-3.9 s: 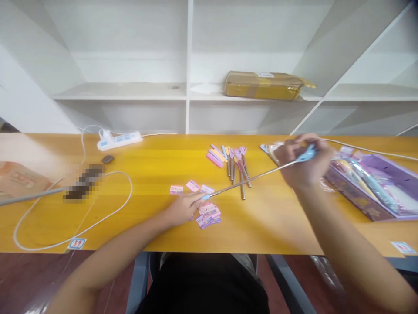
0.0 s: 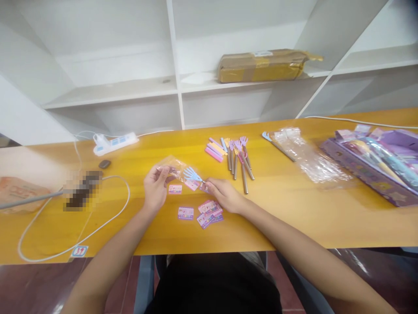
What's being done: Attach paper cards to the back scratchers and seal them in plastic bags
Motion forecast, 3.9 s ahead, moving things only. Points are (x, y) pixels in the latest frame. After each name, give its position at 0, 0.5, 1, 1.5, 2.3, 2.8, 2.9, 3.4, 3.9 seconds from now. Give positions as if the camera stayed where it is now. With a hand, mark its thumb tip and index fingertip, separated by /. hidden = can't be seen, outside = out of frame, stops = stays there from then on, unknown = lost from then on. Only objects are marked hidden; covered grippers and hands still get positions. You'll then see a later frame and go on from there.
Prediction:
blue back scratcher: (208, 185) (207, 187) (205, 187) (197, 184) (179, 178) (176, 177) (175, 175) (176, 170) (181, 169)
clear plastic bag: (171, 168) (176, 171) (178, 175) (180, 174) (161, 172) (167, 170) (168, 169) (173, 165) (178, 164)
left hand: (168, 167)/(168, 170) (175, 170)/(175, 171) (184, 179)/(190, 176) (183, 177)/(185, 180) (182, 173)/(185, 176) (183, 173)/(184, 178) (188, 178)/(189, 183) (200, 196)/(200, 200) (201, 200)/(201, 204)
right hand: (206, 184)/(207, 192) (205, 185)/(204, 194) (203, 189)/(199, 187) (202, 191)/(198, 178) (202, 192)/(197, 185) (201, 196)/(202, 199) (201, 198)/(201, 197) (200, 201)/(204, 197) (199, 202)/(201, 196)

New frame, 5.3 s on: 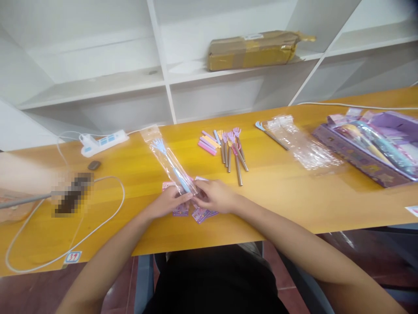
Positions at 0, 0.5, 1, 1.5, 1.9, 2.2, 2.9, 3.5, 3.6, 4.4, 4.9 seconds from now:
blue back scratcher: (173, 166) (168, 164) (168, 165) (176, 165) (173, 169) (174, 171) (177, 169) (199, 199) (198, 211) (198, 248) (196, 248)
clear plastic bag: (169, 160) (162, 158) (164, 160) (171, 158) (166, 162) (168, 164) (172, 162) (199, 201) (198, 211) (197, 238) (196, 239)
purple paper card: hidden hidden hidden hidden hidden hidden hidden hidden hidden (201, 182) (204, 174)
left hand: (192, 195)/(194, 199) (191, 188)/(190, 195) (188, 184)/(187, 186) (194, 194)/(195, 190) (194, 193)/(193, 193) (196, 196)/(194, 198) (192, 194)/(197, 195) (195, 200)/(199, 206) (187, 184)/(191, 181) (190, 186)/(189, 184) (187, 181)/(186, 182)
right hand: (194, 199)/(198, 193) (194, 195)/(193, 189) (194, 198)/(191, 196) (194, 195)/(194, 193) (194, 189)/(193, 178) (193, 191)/(199, 190) (196, 189)/(201, 197) (196, 184)/(201, 191) (194, 200)/(199, 204) (202, 188)/(203, 179) (205, 175)/(202, 181)

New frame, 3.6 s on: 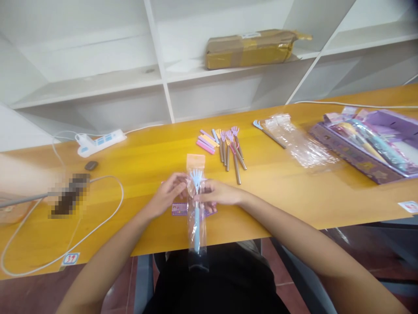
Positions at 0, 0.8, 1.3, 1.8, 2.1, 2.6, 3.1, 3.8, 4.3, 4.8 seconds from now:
blue back scratcher: (197, 210) (197, 247) stops
clear plastic bag: (197, 210) (197, 237) stops
purple paper card: hidden (200, 181) (202, 173) (192, 179) (189, 184) (190, 179) (189, 186) (188, 193) (190, 196) (189, 199)
left hand: (185, 183)/(190, 180) (189, 185)/(188, 184) (185, 181)/(184, 182) (184, 181)/(183, 178) (183, 180)/(182, 178) (184, 180)/(183, 177) (183, 180)/(183, 177) (183, 179)/(181, 177) (185, 181)/(184, 178) (187, 186)/(190, 184)
right hand: (192, 200)/(198, 203) (201, 187)/(202, 179) (203, 174)/(201, 180) (196, 182)/(197, 173) (195, 187)/(193, 181) (197, 182)/(199, 179) (197, 185)/(192, 183) (198, 191)/(189, 189) (195, 190)/(191, 179) (196, 197)/(193, 197)

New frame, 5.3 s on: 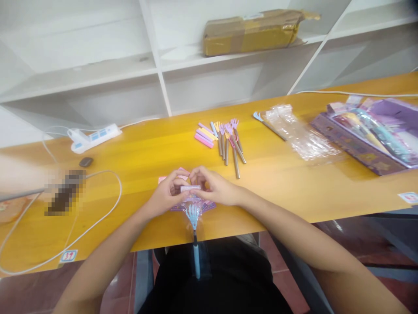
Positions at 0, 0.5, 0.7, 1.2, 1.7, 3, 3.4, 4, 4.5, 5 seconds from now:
blue back scratcher: (195, 242) (195, 242) (195, 242) (197, 242) (195, 243) hidden (397, 135) stops
clear plastic bag: (195, 234) (194, 234) (194, 234) (196, 235) (195, 236) hidden (395, 131) stops
purple back scratcher: (238, 147) (238, 147) (238, 147) (238, 147) (238, 147) (238, 147) (238, 147) (239, 142) (241, 139) (242, 139)
left hand: (192, 193)/(190, 180) (190, 193)/(189, 174) (190, 195)/(190, 175) (191, 195)/(190, 177) (193, 214)/(194, 179) (168, 171)/(177, 165) (170, 173)/(179, 173) (171, 173)/(179, 179) (174, 175)/(181, 181) (176, 176)/(183, 183)

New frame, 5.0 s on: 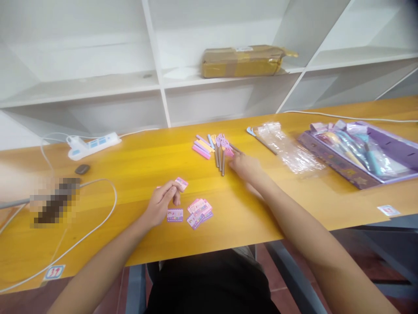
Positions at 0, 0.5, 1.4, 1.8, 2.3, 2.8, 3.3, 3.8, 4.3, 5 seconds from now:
pink back scratcher: (239, 167) (227, 173) (197, 188) (208, 171) (215, 160) (212, 165) (214, 165) (209, 166) (208, 168) (204, 173)
pink handle grip: (201, 153) (199, 150) (168, 177) (177, 181) (180, 186) (178, 188) (177, 189) (176, 188) (173, 191) (174, 192)
left hand: (176, 186)/(182, 193) (176, 188)/(182, 195) (175, 181)/(167, 184) (177, 185)/(180, 180) (182, 188)/(187, 183) (183, 190)/(187, 187) (181, 190)/(184, 183) stops
right hand: (234, 161)/(236, 160) (203, 157)/(209, 153) (185, 197)/(191, 193) (206, 165)/(202, 177) (226, 143)/(219, 155) (220, 153)/(218, 159) (222, 153)/(219, 160) (220, 154)/(213, 163) (235, 142)/(220, 157) (230, 147)/(215, 163)

